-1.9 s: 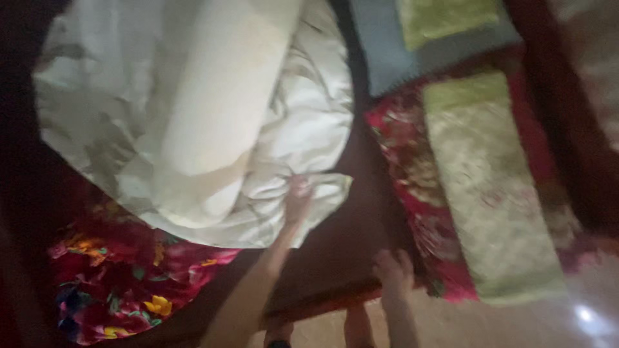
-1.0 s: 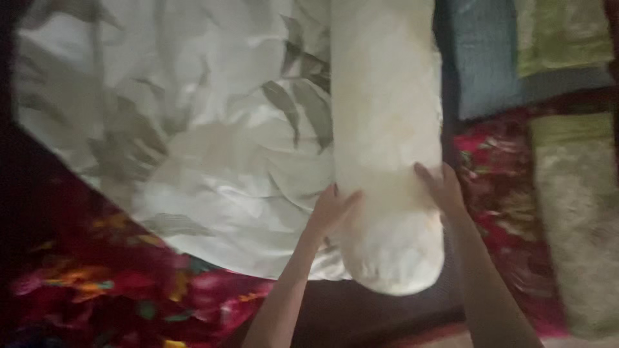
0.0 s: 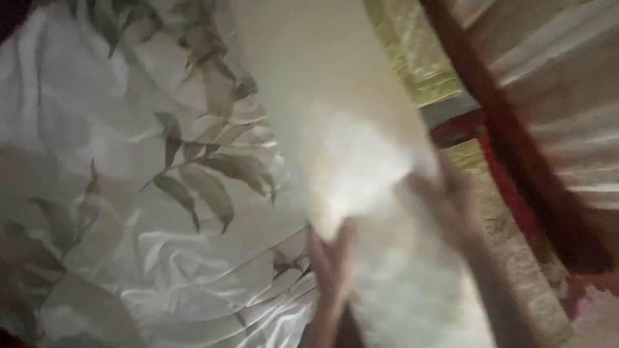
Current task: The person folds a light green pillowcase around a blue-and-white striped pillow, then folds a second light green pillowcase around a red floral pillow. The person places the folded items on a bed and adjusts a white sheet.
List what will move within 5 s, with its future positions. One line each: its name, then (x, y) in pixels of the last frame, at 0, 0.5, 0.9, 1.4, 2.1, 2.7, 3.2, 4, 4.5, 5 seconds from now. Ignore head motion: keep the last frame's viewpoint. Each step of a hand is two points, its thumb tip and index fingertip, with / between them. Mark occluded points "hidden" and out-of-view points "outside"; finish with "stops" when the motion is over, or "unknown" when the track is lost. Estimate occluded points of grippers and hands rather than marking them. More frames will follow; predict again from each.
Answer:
long cream bolster pillow: (353, 150) (454, 139) (474, 139) (439, 187) hidden hidden hidden hidden hidden hidden
white leaf-print sheet: (145, 174) (145, 174) (145, 174) (196, 193) (206, 217) (175, 224) (179, 244) (212, 233) (189, 238) (160, 287)
left hand: (344, 223)/(319, 203) (454, 167)/(413, 150) (436, 194)/(415, 183) (314, 331)/(308, 326) outside outside outside outside outside outside
right hand: (409, 177)/(416, 150) (491, 128)/(518, 94) (469, 171)/(491, 141) (362, 299)/(370, 276) (321, 337)/(314, 337) outside outside outside outside outside

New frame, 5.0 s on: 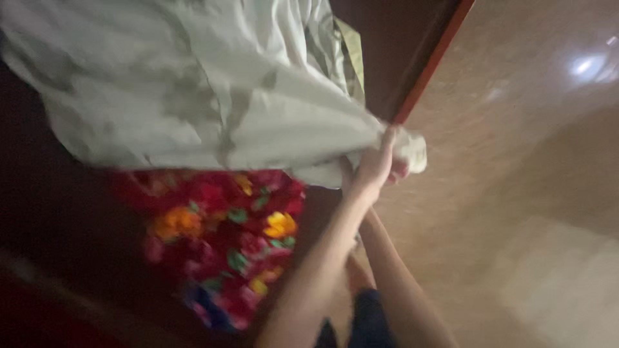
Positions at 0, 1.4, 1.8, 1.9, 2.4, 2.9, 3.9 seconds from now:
white leaf-print sheet: (198, 77) (270, 140) (267, 137) (264, 148) (251, 114) (246, 113) (209, 124)
left hand: (386, 124)/(400, 142) (268, 203)/(269, 198) (270, 228)/(278, 223) (288, 251)/(292, 243) (301, 240)/(303, 229) (173, 214)/(171, 211) (133, 255)/(133, 261)
right hand: (358, 148)/(341, 146) (375, 249)/(367, 235) (362, 259)/(362, 251) (343, 246)/(346, 245) (365, 217)/(366, 203) (356, 231)/(355, 224) (306, 234)/(302, 223)

